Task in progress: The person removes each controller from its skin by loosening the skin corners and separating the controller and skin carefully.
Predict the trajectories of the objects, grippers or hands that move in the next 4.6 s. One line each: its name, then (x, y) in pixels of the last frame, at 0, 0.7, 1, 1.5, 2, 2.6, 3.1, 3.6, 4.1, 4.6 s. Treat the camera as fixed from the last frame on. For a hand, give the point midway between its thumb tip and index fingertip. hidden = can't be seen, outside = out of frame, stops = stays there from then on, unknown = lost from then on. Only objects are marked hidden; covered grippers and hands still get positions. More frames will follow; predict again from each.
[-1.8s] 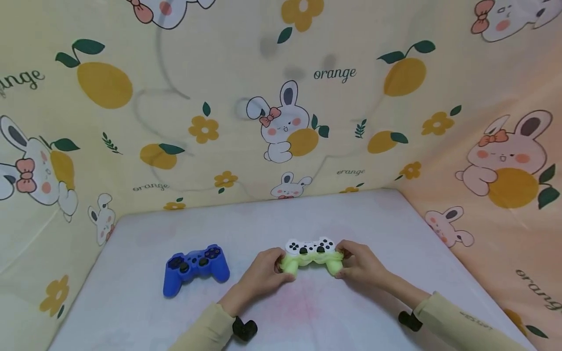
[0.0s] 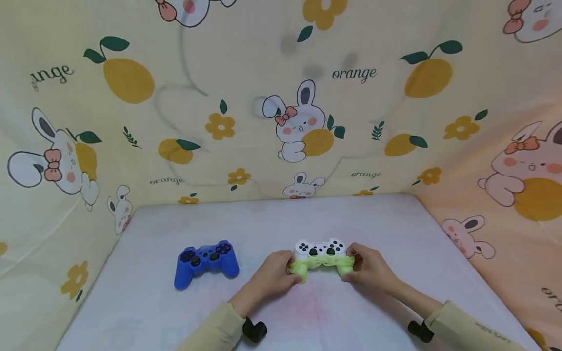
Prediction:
light green silicone controller skin: (321, 262) (323, 265) (325, 265) (327, 267) (332, 270) (333, 269) (332, 269) (332, 268) (334, 273) (336, 272)
left hand: (303, 273) (304, 277) (306, 279) (307, 280) (321, 277) (322, 277) stops

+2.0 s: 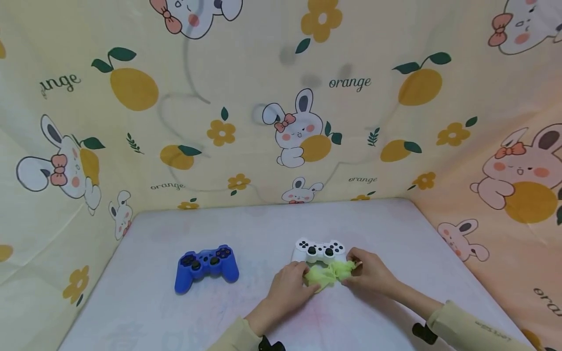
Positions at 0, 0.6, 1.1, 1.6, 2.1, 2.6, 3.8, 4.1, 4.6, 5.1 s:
light green silicone controller skin: (330, 273) (332, 271) (331, 271) (331, 271) (333, 275) (334, 275) (313, 272) (314, 272) (312, 274) (313, 277)
left hand: (319, 280) (321, 279) (321, 279) (322, 279) (323, 279) (323, 276) (290, 269) stops
right hand: (350, 274) (350, 267) (347, 266) (348, 264) (354, 268) (355, 267) (340, 263) (342, 267) (339, 275) (341, 275)

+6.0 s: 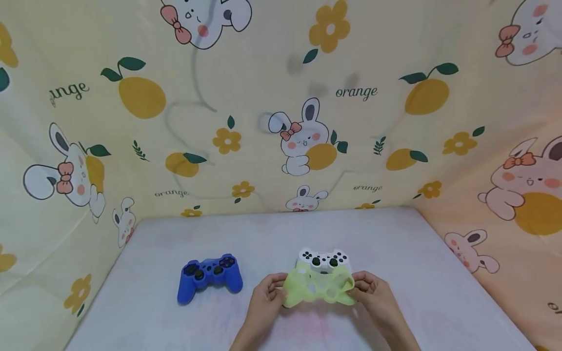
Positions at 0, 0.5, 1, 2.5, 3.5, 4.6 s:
light green silicone controller skin: (319, 285) (319, 282) (323, 283) (350, 269) (383, 261) (381, 265)
left hand: (292, 283) (295, 286) (298, 283) (330, 273) (372, 267) (304, 260)
right hand: (352, 285) (353, 278) (356, 276) (384, 274) (411, 265) (359, 263)

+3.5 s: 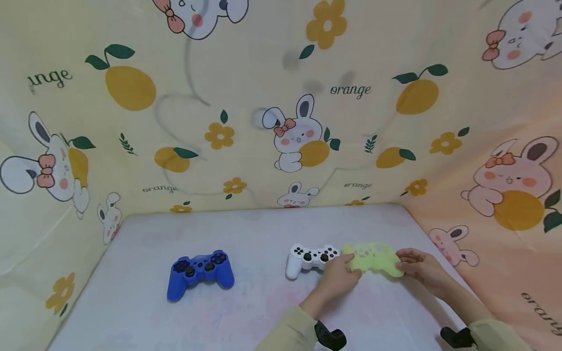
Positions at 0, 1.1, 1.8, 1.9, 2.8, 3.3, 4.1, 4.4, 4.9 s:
left hand: (362, 262) (296, 256) (299, 263) (299, 263) (239, 265) (201, 266) (178, 265) (177, 266) (180, 270)
right hand: (399, 259) (350, 258) (347, 262) (348, 262) (301, 253) (274, 253) (243, 261) (239, 264) (234, 267)

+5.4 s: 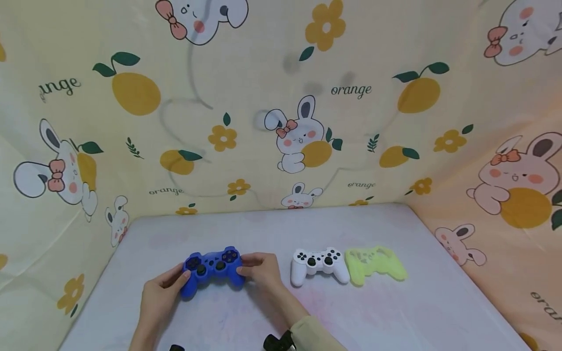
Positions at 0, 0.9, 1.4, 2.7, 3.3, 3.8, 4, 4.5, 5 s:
dark blue game controller: (212, 266) (215, 276) (229, 282) (275, 294) (276, 296) (280, 300) stops
blue silicone controller skin: (213, 271) (215, 280) (229, 286) (276, 297) (279, 300) (283, 304) stops
left hand: (192, 266) (201, 274) (213, 280) (256, 292) (276, 286) (285, 295) stops
right hand: (245, 264) (246, 273) (260, 278) (308, 291) (309, 294) (305, 288) (296, 291) (293, 296) (293, 286)

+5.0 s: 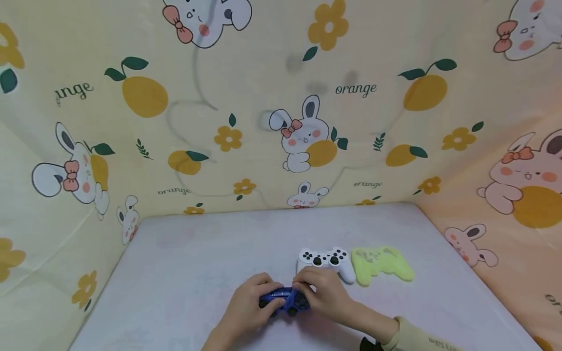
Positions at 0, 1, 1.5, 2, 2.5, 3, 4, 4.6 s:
right hand: (298, 285) (323, 290) (315, 280) (321, 287) (311, 288) (325, 300) (294, 293) (293, 290)

